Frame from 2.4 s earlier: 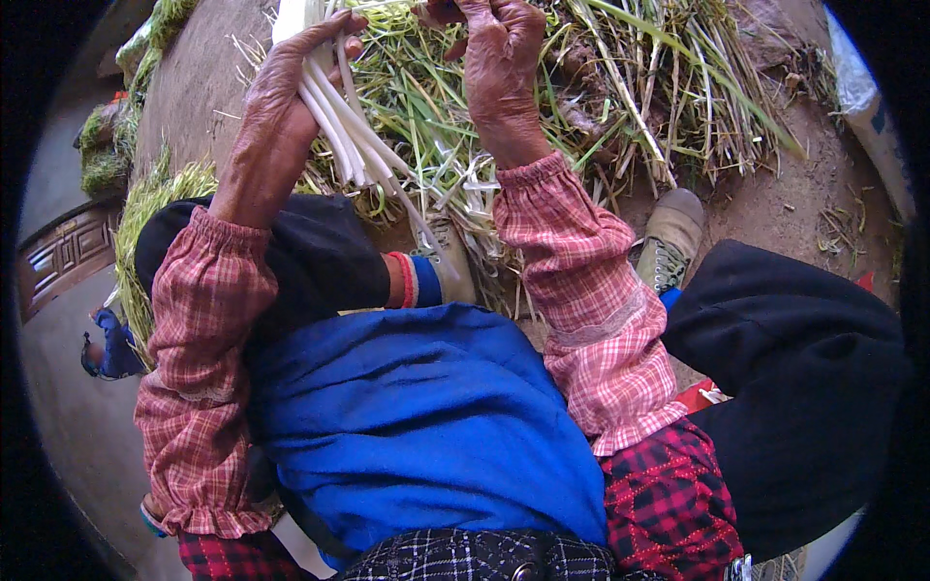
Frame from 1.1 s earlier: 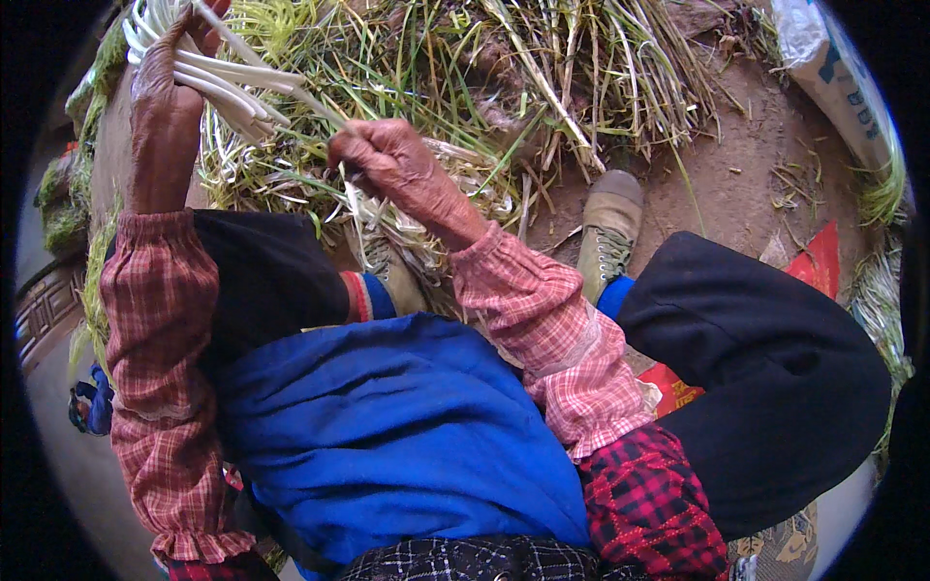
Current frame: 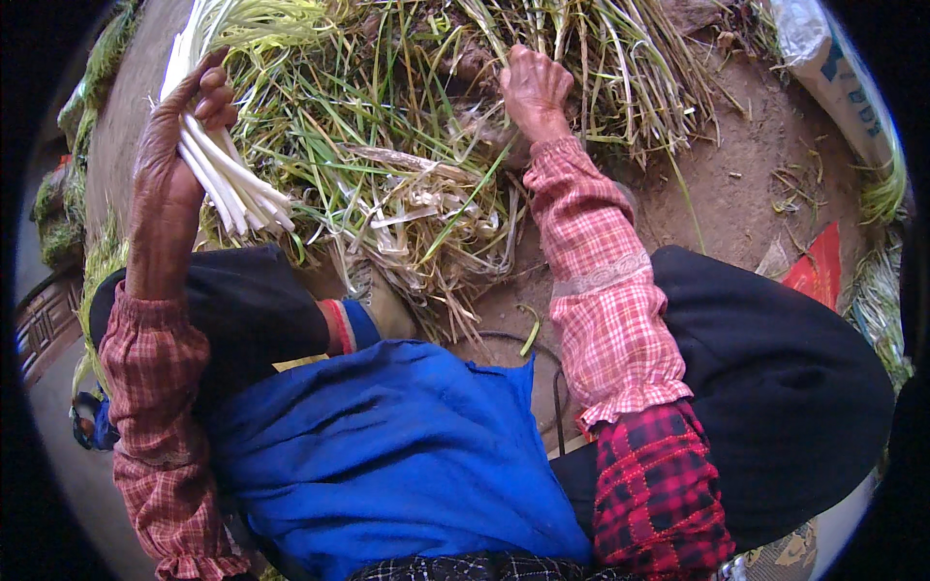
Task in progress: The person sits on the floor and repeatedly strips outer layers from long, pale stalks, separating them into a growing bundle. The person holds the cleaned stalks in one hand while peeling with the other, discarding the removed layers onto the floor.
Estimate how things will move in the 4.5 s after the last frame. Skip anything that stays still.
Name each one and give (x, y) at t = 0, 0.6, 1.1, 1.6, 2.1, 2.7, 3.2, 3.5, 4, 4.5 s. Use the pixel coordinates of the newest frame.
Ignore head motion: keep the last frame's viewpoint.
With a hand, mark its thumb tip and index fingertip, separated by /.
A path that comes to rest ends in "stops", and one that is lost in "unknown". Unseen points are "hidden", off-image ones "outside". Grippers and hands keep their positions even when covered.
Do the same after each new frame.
bundle of peeled white stalks: (190, 113) (188, 116) (250, 121) (276, 107) (276, 105) (271, 94) (271, 98) (261, 98) (215, 91) (139, 116)
long pale stalk: (509, 61) (429, 83) (347, 111) (326, 111) (339, 101) (319, 76) (321, 64) (308, 78) (280, 98) (250, 121)
left hand: (201, 70)/(227, 52) (199, 71)/(217, 65) (263, 91)/(280, 75) (300, 73)/(305, 72) (305, 62)/(316, 61) (294, 66)/(297, 66) (300, 61)/(308, 63) (283, 70)/(286, 66) (222, 66)/(237, 61) (134, 81)/(151, 67)
right hand: (505, 67)/(517, 61) (429, 93)/(438, 90) (340, 125)/(359, 112) (317, 141)/(336, 128) (357, 103)/(345, 104) (349, 52)/(353, 47) (321, 79)/(327, 66) (362, 62)/(349, 68) (336, 131)/(334, 128) (409, 186)/(414, 183)

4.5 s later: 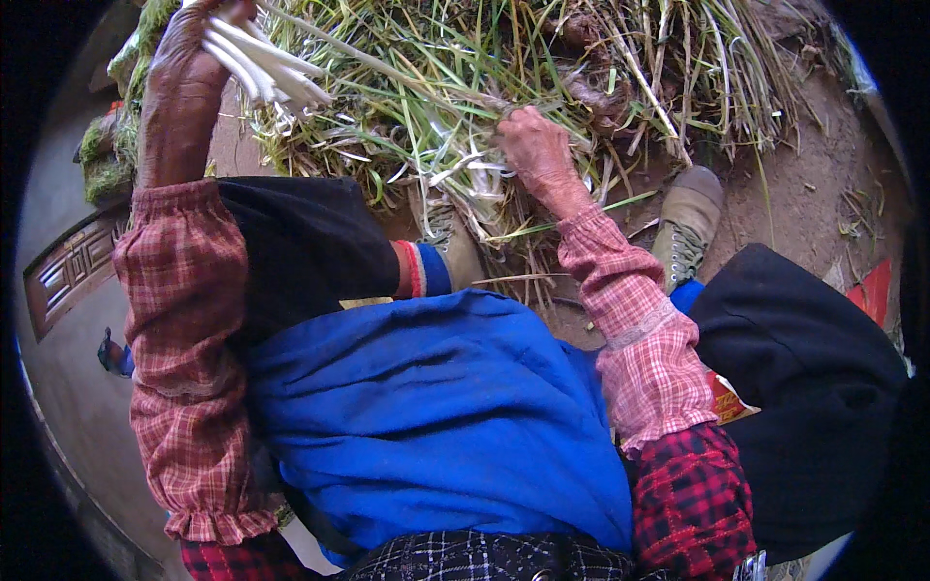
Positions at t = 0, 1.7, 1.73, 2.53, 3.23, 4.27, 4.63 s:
bundle of peeled white stalks: (215, 29) (248, 47) (260, 36) (285, 35) (245, 24) (253, 33) (252, 31)
long pale stalk: (341, 46) (349, 62) (365, 57) (343, 35) hidden hidden hidden
long pale stalk: hidden hidden hidden hidden (604, 25) (595, 8) (576, 4)
left hand: outside outside outside outside outside (255, 7)/outside (249, 8)/outside
right hand: (498, 139)/(503, 137) (463, 126)/(480, 125) (475, 131)/(496, 129) (398, 66)/(391, 86) (609, 36)/(620, 30) (599, 19)/(608, 22) (580, 12)/(589, 12)

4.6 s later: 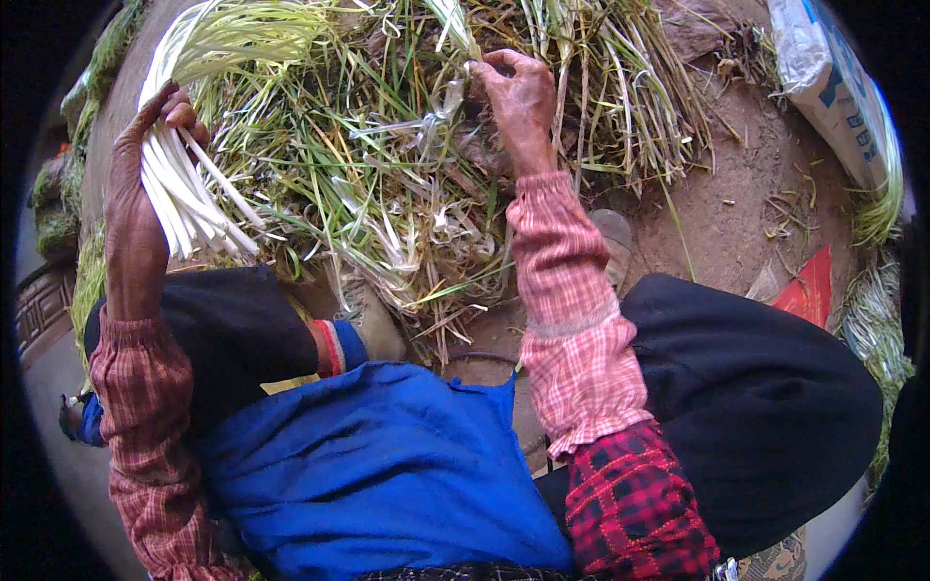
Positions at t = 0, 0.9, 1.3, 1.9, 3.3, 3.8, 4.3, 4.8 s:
bundle of peeled white stalks: (160, 128) (270, 110) (274, 103) (272, 118) (247, 142) (235, 138) (283, 153) (251, 150)
long pale stalk: (474, 58) (354, 117) (341, 115) (346, 121) (354, 105) (491, 90) (342, 81) (307, 134)
left hand: (156, 103)/(182, 84) (289, 68)/(303, 62) (306, 70)/(303, 69) (304, 83)/(306, 76) (273, 93)/(286, 91) (253, 113)/(265, 99) (307, 119)/(331, 111) (260, 139)/(296, 111)
right hand: (476, 67)/(487, 65) (361, 134)/(361, 122) (342, 126)/(345, 127) (358, 111)/(342, 112) (348, 111)/(351, 119) (523, 52)/(506, 55) (355, 37)/(350, 58) (324, 144)/(332, 137)

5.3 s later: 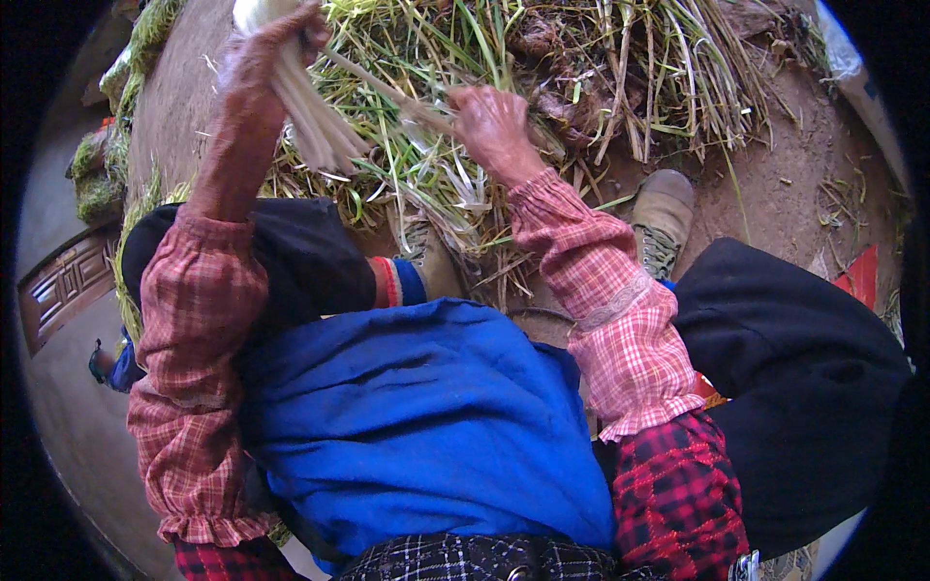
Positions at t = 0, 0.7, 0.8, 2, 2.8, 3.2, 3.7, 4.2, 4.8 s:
bundle of peeled white stalks: (285, 61) (250, 68) (269, 60) (235, 41) (257, 42) (304, 55) (330, 66) (346, 73) (343, 79)
long pale stalk: (356, 70) (303, 90) (306, 82) hidden hidden hidden hidden hidden hidden
long pale stalk: hidden hidden hidden (639, 37) (519, 42) (415, 80) (391, 71) (431, 67) (536, 69)
left hand: (314, 7)/(328, 11) (263, 20)/(268, 17) (285, 19)/(292, 16) (248, 3)/outside (273, 5)/(281, 14) (321, 21)/(334, 16) (354, 28)/(357, 29) (370, 40)/(379, 36) (373, 40)/(384, 47)
right hand: (453, 111)/(471, 110) (376, 117)/(367, 137) (343, 148)/(352, 183) (624, 53)/(641, 46) (520, 37)/(513, 43) (409, 99)/(416, 97) (392, 86)/(393, 91) (430, 46)/(414, 61) (574, 36)/(552, 42)

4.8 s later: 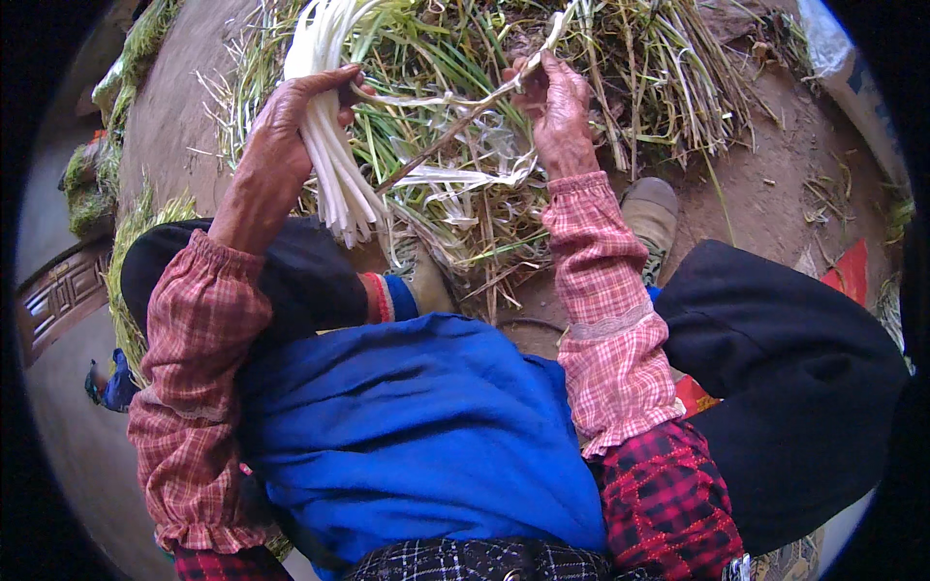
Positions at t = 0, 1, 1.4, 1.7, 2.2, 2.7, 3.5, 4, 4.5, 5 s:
bundle of peeled white stalks: (320, 107) (325, 100) (339, 109) (337, 109) (289, 85) (191, 91) (215, 88) (184, 122) (314, 121) (340, 138)
long pale stalk: (509, 87) (395, 98) (398, 96) (388, 97) (382, 84) (387, 70) (311, 120) (245, 187) (349, 121) (398, 122)
left hand: (347, 68)/(359, 73) (348, 59)/(359, 54) (374, 74)/(381, 71) (365, 67)/(374, 63) (309, 21)/(326, 15) (189, 64)/(198, 55) (211, 49)/(225, 31) (183, 75)/(197, 56) (348, 83)/(357, 82) (378, 106)/(386, 105)
right hand: (545, 51)/(524, 59) (405, 84)/(395, 100) (400, 84)/(398, 97) (424, 91)/(412, 99) (493, 83)/(482, 91) (590, 92)/(584, 93) (415, 136)/(414, 109) (603, 104)/(606, 98) (422, 44)/(402, 59) (425, 54)/(407, 69)

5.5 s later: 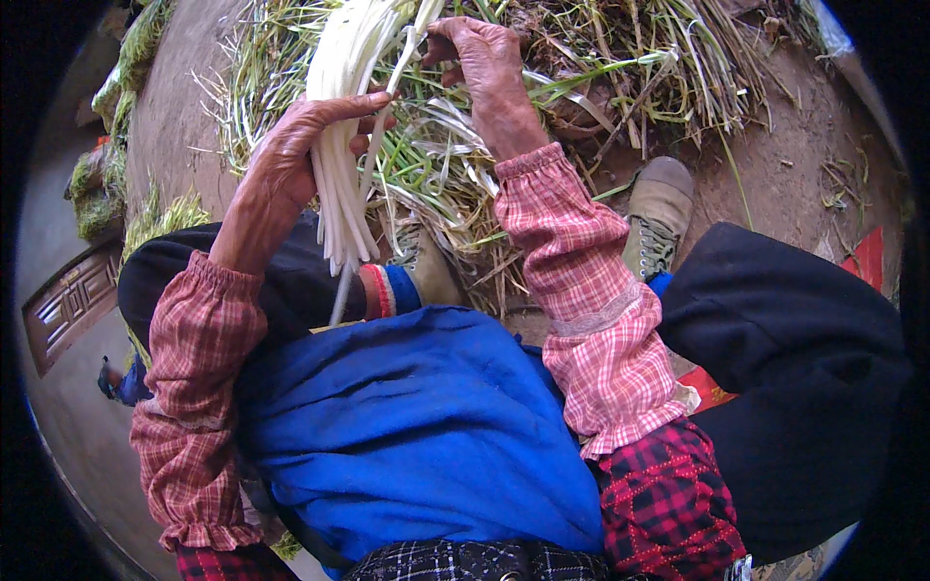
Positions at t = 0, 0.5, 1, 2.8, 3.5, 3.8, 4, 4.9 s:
bundle of peeled white stalks: (333, 134) (330, 133) (329, 134) (320, 111) (201, 82) (238, 93) (249, 82) (260, 73)
long pale stalk: (387, 105) (376, 101) (368, 108) (354, 89) hidden hidden hidden hidden
long pale stalk: hidden hidden hidden hidden (598, 17) (586, 3) outside (351, 73)
left hand: (377, 94)/(385, 93) (371, 97)/(381, 97) (367, 94)/(380, 91) (335, 82)/(347, 68) (198, 70)/(216, 39) (242, 73)/(268, 43) (255, 62)/(287, 23) (274, 32)/(297, 19)
right hand: (440, 22)/(421, 33) (396, 42)/(397, 45) outside/(502, 14) (360, 72)/(360, 100) (584, 22)/(602, 17) (582, 7)/(596, 5) outside (354, 106)/(358, 93)

